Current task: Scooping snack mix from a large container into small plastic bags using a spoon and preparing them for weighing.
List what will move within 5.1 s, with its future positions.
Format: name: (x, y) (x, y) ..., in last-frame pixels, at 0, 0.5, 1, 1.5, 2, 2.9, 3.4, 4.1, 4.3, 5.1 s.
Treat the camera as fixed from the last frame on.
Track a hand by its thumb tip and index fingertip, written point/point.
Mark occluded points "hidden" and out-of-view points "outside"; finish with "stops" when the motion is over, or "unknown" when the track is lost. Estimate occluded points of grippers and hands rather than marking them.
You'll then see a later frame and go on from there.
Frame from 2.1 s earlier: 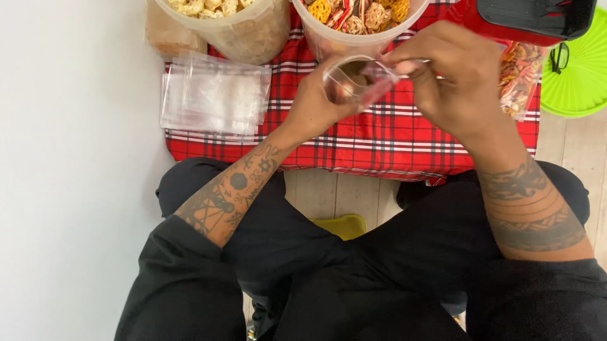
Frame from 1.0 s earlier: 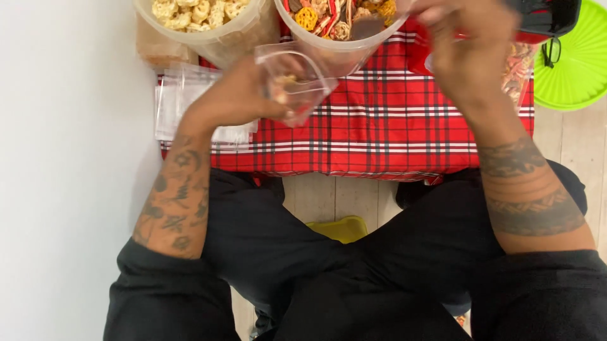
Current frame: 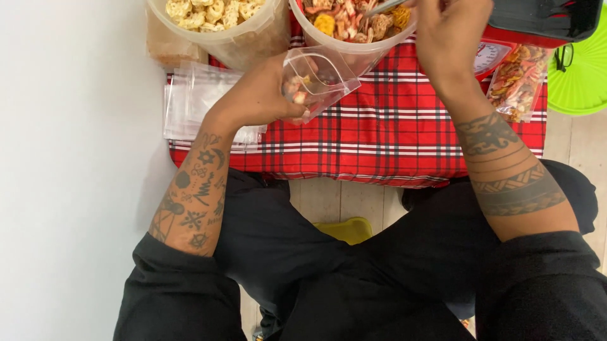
small clear zip bag with snack mix: (316, 83) (324, 89) (326, 90) (325, 90) (330, 89) (356, 82) (356, 82) (359, 84) (359, 85) (272, 50)
metal spoon: (389, 5) (402, 3) (394, 6) (397, 7) (412, 19) (399, 76) (389, 78) (389, 81) (389, 76) (400, 18)
left hand: (299, 113)/(310, 76) (307, 118)/(319, 81) (309, 119)/(317, 85) (309, 119)/(322, 79) (315, 115)/(325, 79) (357, 108)/(363, 64) (358, 114)/(363, 68) (360, 116)/(361, 74) (358, 118)/(365, 70) (294, 89)/(282, 34)
right hand: outside/(426, 7) outside/(461, 5) outside/(439, 10) outside/(426, 5) outside/(468, 3) (410, 76)/(389, 72) (404, 80)/(386, 71) (396, 83)/(381, 79) (407, 77)/(399, 82) (393, 6)/(383, 11)

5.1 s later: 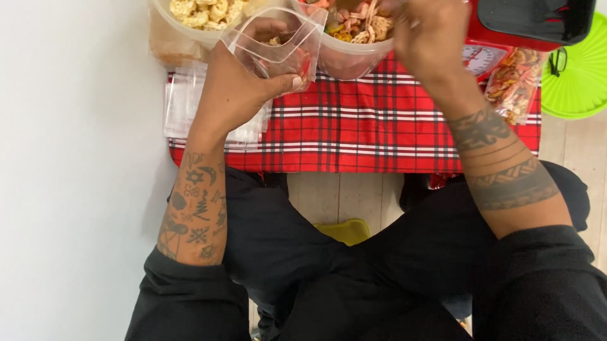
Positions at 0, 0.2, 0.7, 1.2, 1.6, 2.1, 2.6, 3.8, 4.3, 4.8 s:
small clear zip bag with snack mix: (278, 47) (283, 48) (351, 100) (352, 96) (359, 94) (367, 89) (360, 88) (553, 34) (581, 37) (535, 34)
metal spoon: (403, 19) (405, 5) (394, 7) (434, 8) (396, 68) (409, 59) (442, 21) hidden (383, 47) (383, 47)
left hand: (299, 87)/(288, 32) (300, 88)/(292, 37) (339, 133)/(350, 91) (347, 121)/(357, 95) (347, 119)/(359, 89) (351, 116)/(371, 75) (358, 113)/(366, 82) (567, 8)/(556, 1) outside (521, 103)/(528, 51)
right hand: (397, 7)/(387, 11) (400, 2)/outside outside/(448, 16) outside/(499, 9) (408, 63)/(401, 61) (424, 56)/(416, 56) (493, 16)/(485, 19) (526, 33)/(567, 10) unknown

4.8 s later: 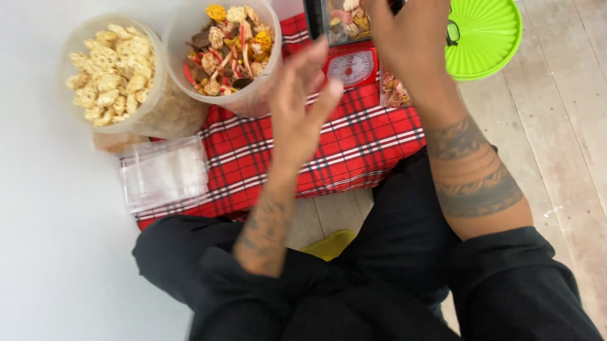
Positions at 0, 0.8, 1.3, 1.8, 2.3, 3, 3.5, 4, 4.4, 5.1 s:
small clear zip bag with snack mix: (348, 19) (348, 19) (348, 19) (348, 19) (348, 19) (348, 19) outside (296, 40) (205, 173) (220, 151)
left hand: (337, 86)/(320, 46) (272, 175)/(261, 130) (202, 212)/(230, 137) (263, 175)/(281, 142) (307, 172)/(285, 131) (331, 23)/outside outside (322, 138)/(248, 82) (259, 168)/(181, 148) (242, 155)/(197, 150)

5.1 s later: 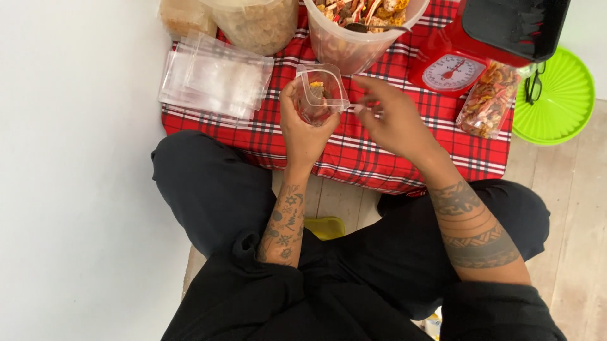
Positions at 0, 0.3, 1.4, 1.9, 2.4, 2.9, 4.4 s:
small clear zip bag with snack mix: (320, 94) (328, 88) (336, 49) (334, 74) stops
metal spoon: (377, 27) (377, 27) (423, 7) (441, 14) (420, 12) (382, 20) (387, 65)
left hand: (339, 110)/(302, 80) (345, 107)/(310, 76) (354, 60)/(314, 13) (354, 88)/(321, 46) (352, 92)/(320, 46) (349, 94)/(321, 49) (353, 85)/(318, 52)
right hand: (361, 110)/(354, 79) (408, 56)/(435, 31) outside outside outside (412, 10)/(408, 5) (420, 50)/(408, 48)

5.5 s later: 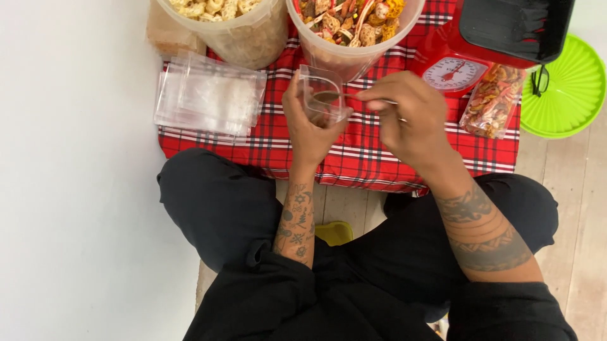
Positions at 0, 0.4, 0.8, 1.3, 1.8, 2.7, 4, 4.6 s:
small clear zip bag with snack mix: (323, 98) (324, 102) (327, 99) (329, 100) (332, 98) (342, 111) (309, 109) (321, 93)
metal spoon: (358, 98) (361, 101) (363, 99) (359, 104) (357, 109) (422, 88) outside (376, 28)
left hand: (351, 110)/(301, 72) (347, 109)/(301, 76) (355, 111)/(313, 82) (354, 107)/(322, 83) (357, 112)/(314, 76) (323, 137)/(342, 116) (308, 123)/(325, 87) (329, 108)/(323, 75)
right hand: (369, 97)/(362, 95) (369, 101)/(363, 100) (374, 96)/(366, 98) (367, 101)/(360, 105) (365, 106)/(360, 107) (458, 76)/(447, 76) outside outside

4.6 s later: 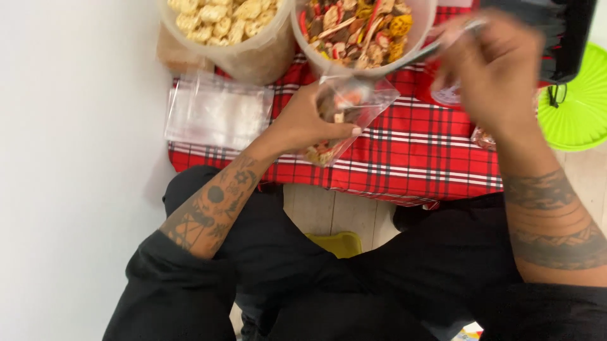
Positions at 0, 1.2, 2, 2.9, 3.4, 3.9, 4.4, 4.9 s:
small clear zip bag with snack mix: (344, 118) (344, 108) (331, 116) stops
metal spoon: (406, 60) (369, 105) (377, 31) (386, 21) (386, 32) (421, 24) (349, 97) (350, 109)
left hand: (354, 135)/(345, 99) (337, 136)/(347, 96) (313, 141)/(334, 113) (313, 142)/(328, 110) (314, 140)/(328, 108) (314, 136)/(329, 104) (315, 137)/(340, 106) (315, 137)/(344, 105)
right hand: (446, 32)/(439, 32) (380, 103)/(371, 101) (397, 44)/(390, 28) (403, 24)/(397, 18) (415, 19)/(407, 19) (476, 4)/(461, 5) (367, 99)/(363, 92) (376, 106)/(360, 109)

